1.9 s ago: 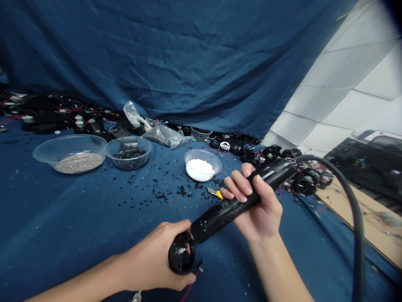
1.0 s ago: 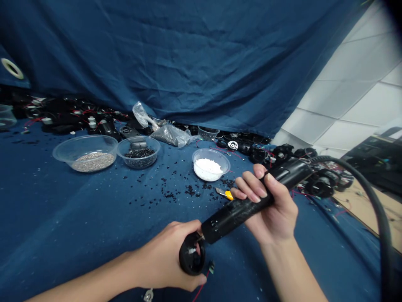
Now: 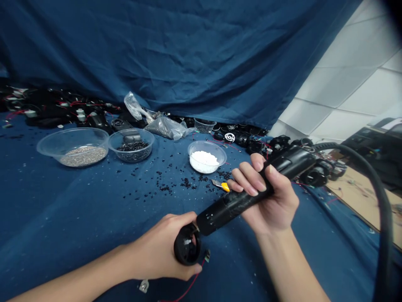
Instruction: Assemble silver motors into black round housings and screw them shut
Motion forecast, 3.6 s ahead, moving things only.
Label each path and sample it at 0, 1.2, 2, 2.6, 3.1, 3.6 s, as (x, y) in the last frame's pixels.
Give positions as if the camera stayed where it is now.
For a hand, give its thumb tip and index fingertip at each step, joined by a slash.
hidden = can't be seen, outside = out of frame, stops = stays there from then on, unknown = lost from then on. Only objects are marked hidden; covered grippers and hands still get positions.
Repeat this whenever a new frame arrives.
black corded electric screwdriver: (252, 195) (251, 192) (252, 193) (251, 193) (252, 187) (249, 181)
black round housing: (188, 245) (189, 246) (188, 246) (188, 245) (186, 236) (80, 220)
left hand: (198, 270)/(194, 244) (198, 274)/(194, 245) (198, 271)/(196, 243) (198, 272)/(194, 244) (201, 269)/(203, 232) outside/(115, 220)
right hand: (271, 167)/(263, 174) (265, 165)/(259, 168) (264, 165)/(260, 170) (265, 165)/(259, 169) (270, 158)/(262, 161) (262, 158)/(262, 165)

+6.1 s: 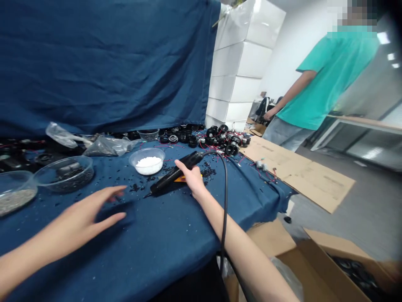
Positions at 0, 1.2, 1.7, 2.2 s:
black corded electric screwdriver: (177, 174) (174, 205) stops
silver motor with wires: (259, 165) (253, 162) (254, 157) (266, 106)
right hand: (176, 161)/(177, 166) (255, 164)/(259, 162) (253, 156)/(255, 158) (272, 106)/(260, 108)

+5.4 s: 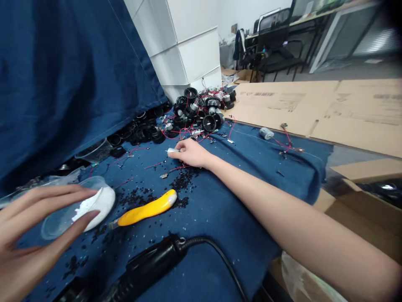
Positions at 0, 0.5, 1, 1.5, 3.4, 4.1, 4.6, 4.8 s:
silver motor with wires: (173, 153) (170, 154) (172, 149) (169, 152) hidden (198, 104) (196, 109) (181, 109)
silver motor with wires: (266, 133) (266, 133) (266, 133) (266, 133) (232, 16) (203, 186) stops
small black round housing: hidden hidden (135, 131) (145, 134) (146, 184) stops

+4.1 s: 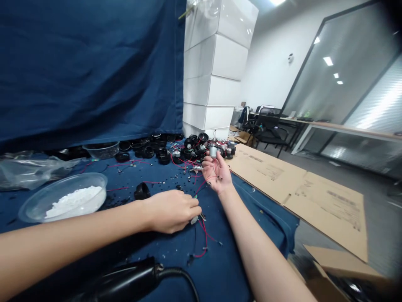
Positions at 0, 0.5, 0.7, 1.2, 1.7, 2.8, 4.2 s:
silver motor with wires: (213, 151) (211, 154) (204, 152) (71, 203) hidden hidden hidden
left hand: (190, 219)/(193, 218) (144, 194)/(147, 198) (74, 184)/(85, 182) (72, 215)/(84, 209) (50, 203)/(57, 205) unknown
right hand: (216, 151)/(210, 154) (214, 151)/(208, 148) (205, 153)/(201, 146) (65, 211)/(57, 186) unknown

